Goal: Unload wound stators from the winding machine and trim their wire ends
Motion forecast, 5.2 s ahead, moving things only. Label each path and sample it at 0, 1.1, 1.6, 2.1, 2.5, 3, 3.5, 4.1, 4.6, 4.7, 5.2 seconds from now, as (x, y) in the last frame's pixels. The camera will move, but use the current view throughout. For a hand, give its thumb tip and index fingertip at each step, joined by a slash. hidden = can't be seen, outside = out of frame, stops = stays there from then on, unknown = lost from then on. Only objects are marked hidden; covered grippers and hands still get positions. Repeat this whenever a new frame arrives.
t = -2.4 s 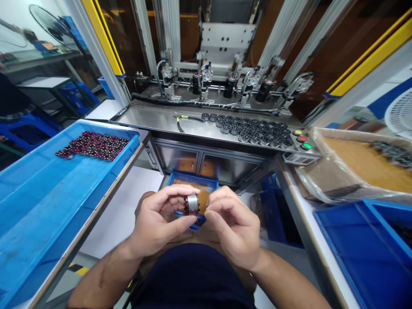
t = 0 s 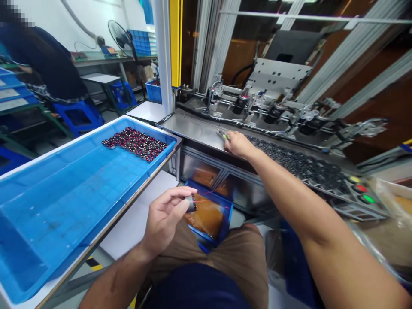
wound stator with red coils: (190, 203) (236, 231) (235, 230) (234, 232) (235, 235) (237, 238) (232, 236) (240, 236) (242, 241) (241, 241) (239, 240)
green and black wire cutters: (225, 136) (258, 271) (256, 267) (258, 272) (259, 268) (258, 264) (273, 260) (282, 292) (277, 289) (277, 289) (281, 268)
left hand: (186, 201)/(189, 193) (239, 242)/(241, 218) (234, 240)/(239, 221) (229, 240)/(241, 229) (229, 244)/(242, 233) (233, 247)/(244, 237) (228, 243)/(239, 228) (226, 240)/(249, 234) (230, 246)/(253, 233) (229, 246)/(251, 232) (231, 246)/(249, 234)
right hand: (222, 138)/(225, 139) (247, 289)/(246, 249) (248, 280)/(246, 244) (251, 288)/(247, 249) (251, 282)/(248, 243) (248, 280)/(245, 241) (261, 274)/(260, 237) outside/(277, 269) outside/(267, 265) outside/(266, 264) (270, 293)/(263, 247)

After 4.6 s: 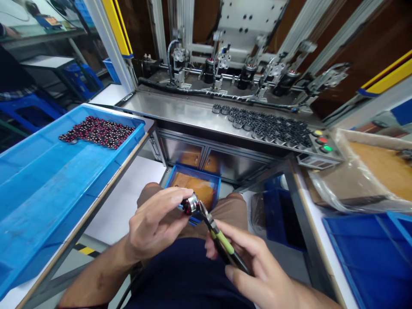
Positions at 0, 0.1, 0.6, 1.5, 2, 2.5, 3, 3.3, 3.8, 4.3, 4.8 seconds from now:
wound stator with red coils: (191, 204) (190, 204) (189, 204) (170, 191) (174, 192) (71, 173) (77, 141) (73, 142) hidden hidden hidden
green and black wire cutters: (221, 239) (221, 238) (226, 220) (227, 217) (226, 216) (202, 159) (166, 102) (161, 102) (167, 94) hidden hidden
left hand: (188, 212)/(189, 194) (187, 212)/(187, 193) (189, 212)/(188, 195) (162, 199)/(166, 164) (167, 202)/(167, 165) (80, 176)/(65, 160) (81, 138)/(75, 137) (78, 139)/(67, 136) unknown
right hand: (231, 269)/(216, 220) (229, 268)/(215, 220) (224, 243)/(217, 206) (228, 237)/(221, 205) (229, 236)/(221, 206) (207, 162)/(200, 141) (172, 108)/(173, 102) (167, 107)/(169, 103) (212, 119)/(213, 107) outside outside

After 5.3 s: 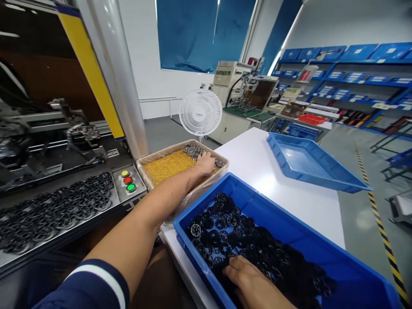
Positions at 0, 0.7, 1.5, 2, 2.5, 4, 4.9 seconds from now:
left hand: (219, 166)/(217, 160) outside/(87, 284) unknown
right hand: (238, 288)/(221, 273) (222, 250)/(217, 236) unknown

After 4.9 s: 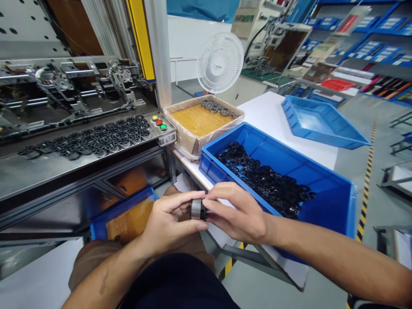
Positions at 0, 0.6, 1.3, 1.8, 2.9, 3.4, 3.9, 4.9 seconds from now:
silver stator core: (196, 209) (196, 212) (107, 173) (12, 159) hidden hidden hidden hidden
silver stator core: hidden hidden hidden hidden hidden hidden (169, 167) (192, 208)
left hand: (208, 230)/(207, 193) (208, 229)/(209, 195) (111, 178)/(112, 161) (24, 162)/(23, 157) (218, 115)/(217, 110) unknown
right hand: (210, 216)/(205, 206) (209, 221)/(201, 210) (211, 203)/(207, 183) (235, 164)/(231, 156) (250, 183)/(240, 187) (242, 181)/(234, 187) unknown

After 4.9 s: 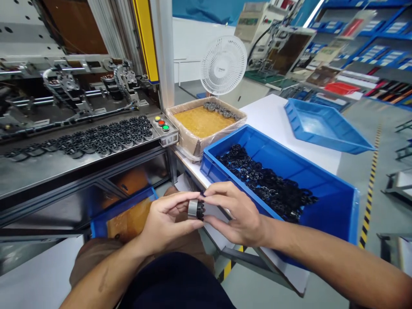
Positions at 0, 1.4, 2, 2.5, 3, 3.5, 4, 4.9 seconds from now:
silver stator core: (193, 209) (183, 189) (175, 195) (196, 206) (195, 206) (195, 208) (197, 206) (46, 164)
black plastic end cap: (201, 210) (182, 194) (170, 197) (189, 207) hidden hidden hidden hidden
left hand: (203, 226)/(202, 195) (185, 197)/(187, 182) (184, 208)/(183, 184) (206, 225)/(205, 193) (207, 229)/(204, 192) (207, 232)/(206, 197) (200, 219)/(208, 191) (64, 166)/(64, 157)
right hand: (208, 214)/(204, 205) (243, 166)/(245, 163) (238, 163)/(238, 165) (204, 214)/(206, 215) (210, 212)/(203, 202) (211, 218)/(203, 207) (205, 220)/(201, 188) (212, 210)/(204, 193)

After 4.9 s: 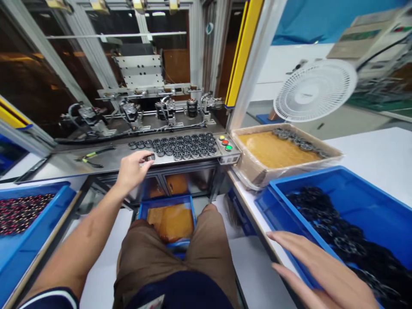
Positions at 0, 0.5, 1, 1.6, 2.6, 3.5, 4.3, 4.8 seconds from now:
silver stator core: (148, 158) (146, 147) hidden hidden hidden hidden hidden hidden
silver stator core: hidden hidden hidden hidden hidden (249, 225) (267, 262) (262, 258)
black plastic end cap: hidden hidden hidden hidden hidden (284, 235) (280, 271) (271, 266)
left hand: (156, 162)/(156, 156) (150, 151)/(151, 150) (277, 145)/(277, 140) (331, 163)/(332, 156) unknown
right hand: (280, 266)/(276, 240) (326, 227)/(317, 214) (323, 256)/(308, 253) (338, 256)/(317, 248) (332, 251)/(319, 246) (301, 239)/(294, 232) (290, 274)/(283, 260) (277, 277)/(278, 261)

